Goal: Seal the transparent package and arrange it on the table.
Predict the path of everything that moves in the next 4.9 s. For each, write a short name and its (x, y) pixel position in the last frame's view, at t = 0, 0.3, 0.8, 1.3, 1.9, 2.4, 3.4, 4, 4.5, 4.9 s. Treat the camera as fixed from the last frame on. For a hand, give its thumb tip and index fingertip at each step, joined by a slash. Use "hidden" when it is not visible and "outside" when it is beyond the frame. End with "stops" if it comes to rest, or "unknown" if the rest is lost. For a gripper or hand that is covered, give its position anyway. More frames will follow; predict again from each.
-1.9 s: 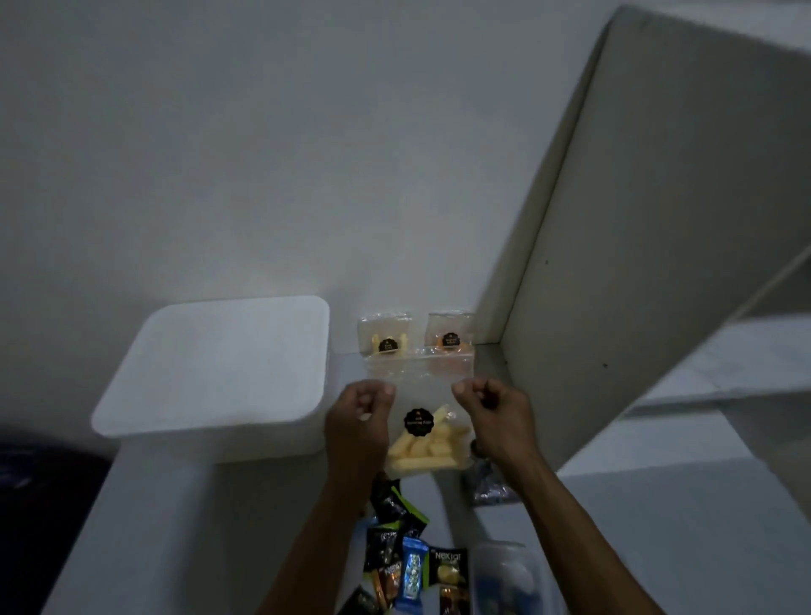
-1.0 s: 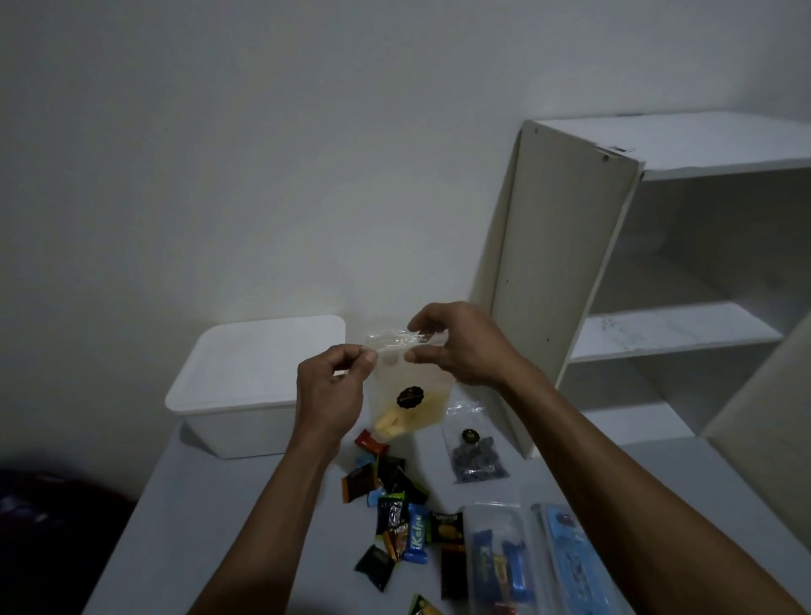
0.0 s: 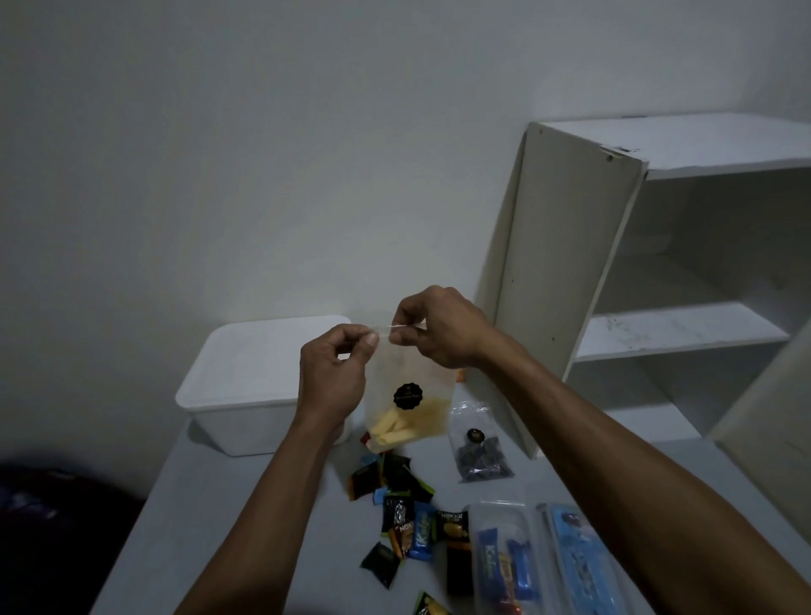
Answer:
large clear zip bag of yellow snack sticks: (409, 388) (404, 381) (387, 383) (371, 382) (367, 377) (371, 374) (391, 381) (394, 391) (393, 376) (371, 396)
left hand: (371, 336)/(374, 337) (368, 333)/(372, 335) (354, 333)/(357, 338) (338, 329)/(340, 332) (328, 327)/(329, 329) (333, 326)/(333, 329) (344, 332)/(346, 330) (373, 338)/(377, 337) (369, 337)/(378, 351) (374, 340)/(378, 355)
right hand: (388, 333)/(395, 335) (388, 332)/(395, 332) (387, 335)/(392, 335) (390, 329)/(398, 330) (394, 324)/(404, 327) (392, 325)/(399, 328) (424, 327)/(430, 332) (408, 347)/(413, 353) (391, 342)/(393, 354) (387, 353)/(390, 366)

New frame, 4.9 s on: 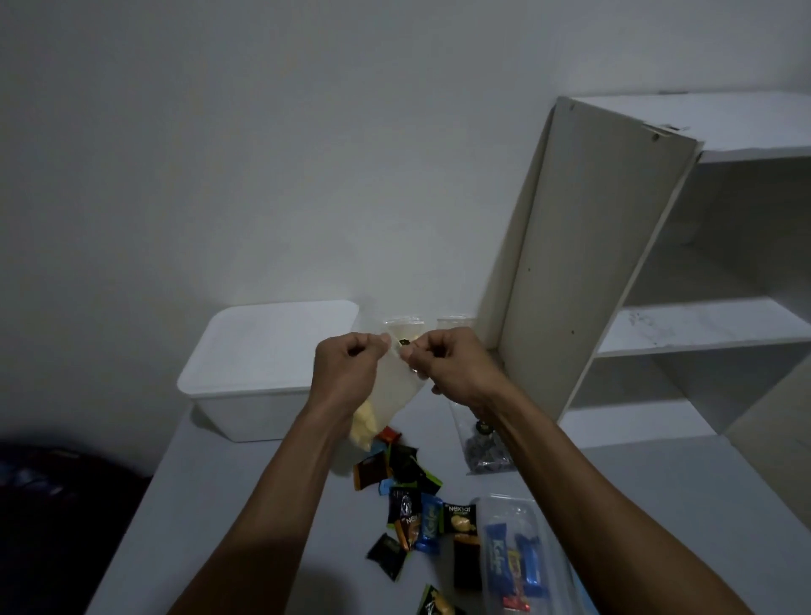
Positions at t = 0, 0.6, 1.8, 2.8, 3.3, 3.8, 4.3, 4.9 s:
large clear zip bag of yellow snack sticks: (384, 392) (401, 389) (428, 364) (408, 359) stops
clear zip bag of dark snacks: (484, 441) (484, 441) (484, 441) (484, 441) (484, 441) (484, 441) (478, 431) (448, 389)
left hand: (388, 333)/(393, 349) (394, 350)/(400, 373) (390, 328)/(392, 325) (386, 324)/(376, 326) (397, 342)/(383, 349) (459, 406)/(445, 412) (462, 417)/(455, 422) (420, 373)/(424, 375)
right hand: (401, 347)/(405, 361) (415, 362)/(416, 380) (466, 316)/(462, 322) (428, 324)/(431, 325) (455, 343)/(457, 339) (497, 418)/(502, 405) (492, 421)/(496, 406) (469, 368)/(468, 375)

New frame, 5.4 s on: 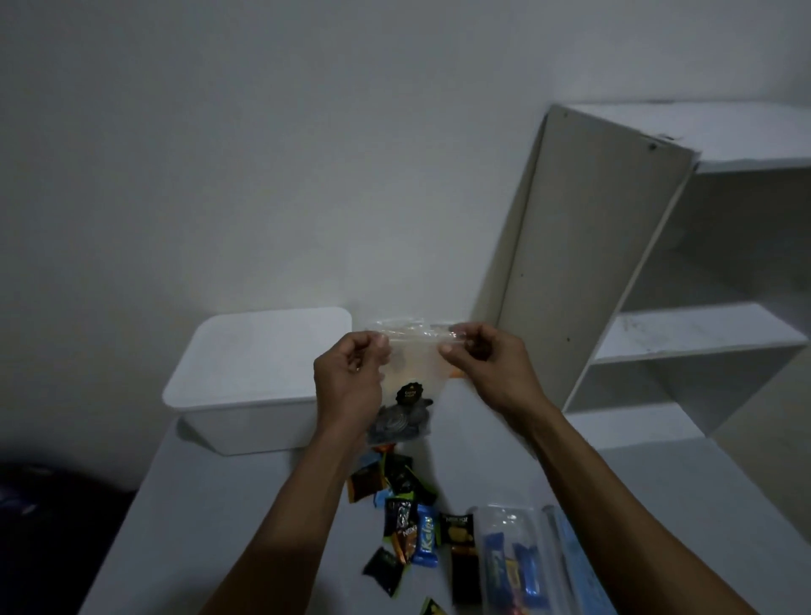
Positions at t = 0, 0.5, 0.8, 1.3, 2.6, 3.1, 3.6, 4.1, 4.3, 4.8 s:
clear zip bag of dark snacks: (408, 383) (400, 373) (403, 376) (417, 374) (401, 364) (403, 373) (408, 389) (406, 389) (402, 390) (406, 403)
left hand: (380, 336)/(386, 339) (375, 319)/(381, 326) (376, 319)/(383, 324) (385, 319)/(389, 321) (363, 315)/(367, 318) (376, 322)/(380, 328) (395, 313)/(391, 333) (393, 327)/(397, 334) (395, 331)/(399, 341) (401, 351)/(405, 365)
right hand: (442, 347)/(449, 338) (387, 322)/(390, 325) (391, 323)/(396, 325) (416, 325)/(423, 327) (434, 313)/(444, 319) (414, 319)/(421, 334) (412, 329)/(424, 348) (414, 340)/(419, 357) (412, 345)/(418, 363) (411, 352)/(417, 372)

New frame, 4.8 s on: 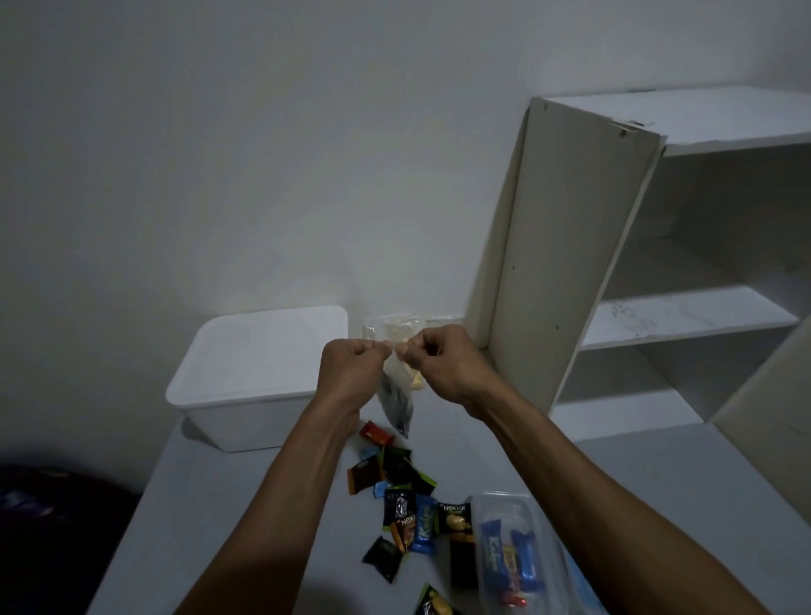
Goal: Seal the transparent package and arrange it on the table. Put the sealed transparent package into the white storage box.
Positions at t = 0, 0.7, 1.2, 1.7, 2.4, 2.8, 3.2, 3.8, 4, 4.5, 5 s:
clear zip bag of dark snacks: (395, 392) (403, 381) (439, 385) (456, 365) (455, 353) stops
white storage box lid: (260, 355) (260, 355) (260, 355) (260, 355) (260, 355) (260, 355) (260, 355) (260, 355) (260, 355) (279, 363) (275, 360)
left hand: (388, 341)/(391, 354) (351, 328)/(338, 326) (398, 343)/(399, 340) (430, 328)/(432, 327) (433, 318)/(436, 320) (432, 315)/(429, 312) (425, 316)/(419, 318) (246, 361)/(240, 353) (206, 377)/(187, 367) (215, 373)/(192, 366) (195, 366)/(169, 361)
right hand: (397, 342)/(403, 361) (426, 340)/(426, 352) (471, 341)/(467, 346) (485, 326)/(483, 330) (478, 319)/(476, 322) (477, 320)/(474, 316) (467, 319)/(470, 321) (334, 354)/(347, 347) (315, 358)/(336, 345) (312, 354)/(334, 340) (293, 349)/(320, 333)

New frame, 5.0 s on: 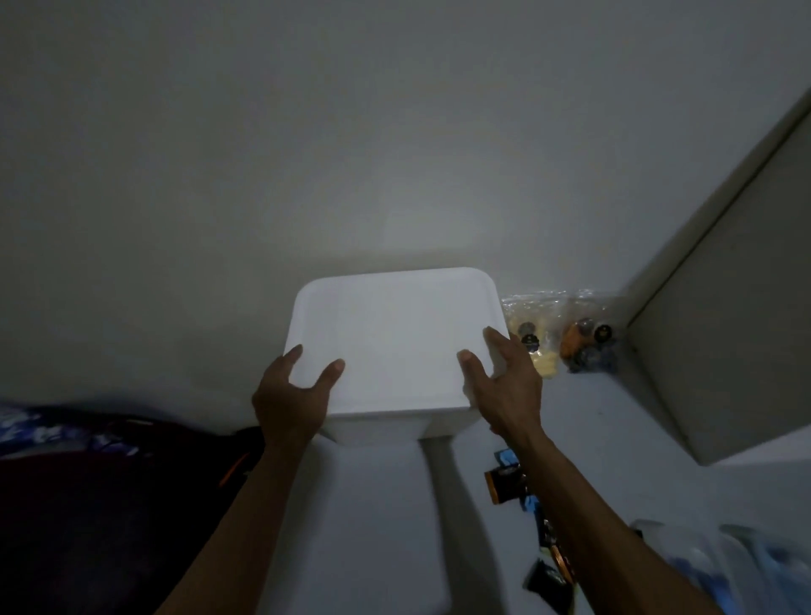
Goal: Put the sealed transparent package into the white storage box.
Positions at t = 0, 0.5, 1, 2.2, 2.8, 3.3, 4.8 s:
large clear zip bag of yellow snack sticks: (531, 337) (531, 337) (531, 337) (531, 337) (531, 337) (531, 337) (561, 307)
clear zip bag of dark snacks: (596, 340) (596, 340) (596, 340) (596, 340) (596, 340) (596, 340) (674, 296)
white storage box lid: (398, 340) (389, 479) (394, 543) (397, 505) stops
left hand: (341, 364)/(301, 350) (303, 602)/(246, 552) outside/(286, 592) (403, 594)/(359, 545) (597, 365)/(565, 337) (535, 311)/(500, 306) (556, 249)/(549, 253)
right hand: (466, 352)/(490, 328) (475, 580)/(511, 527) (456, 614)/(488, 573) (504, 606)/(534, 555) (664, 377)/(666, 356) (638, 318)/(646, 304) (724, 252)/(715, 254)

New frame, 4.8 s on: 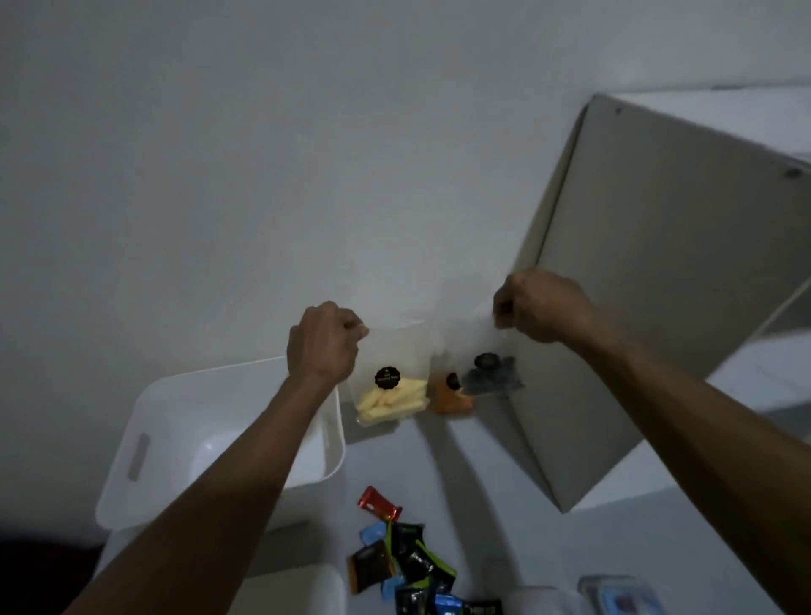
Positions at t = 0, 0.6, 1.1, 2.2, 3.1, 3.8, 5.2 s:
large clear zip bag of yellow snack sticks: (389, 374) (219, 379) (268, 387) (289, 403) stops
clear zip bag of dark snacks: (484, 355) (279, 379) (287, 410) (300, 412) (302, 418) stops
small clear zip bag of orange snacks: (450, 388) (450, 388) (450, 388) (450, 388) (450, 388) (450, 388) (469, 360)
left hand: (362, 322)/(360, 325) (161, 325)/(163, 330) (232, 349)/(230, 354) (254, 358)/(242, 354) (399, 376)/(383, 379) (390, 380)/(378, 380) (382, 341)/(384, 346)
right hand: (503, 315)/(497, 317) (274, 315)/(273, 311) (279, 379)/(281, 373) (306, 380)/(318, 361) (477, 382)/(481, 370) (461, 378)/(470, 368) (484, 340)/(483, 339)

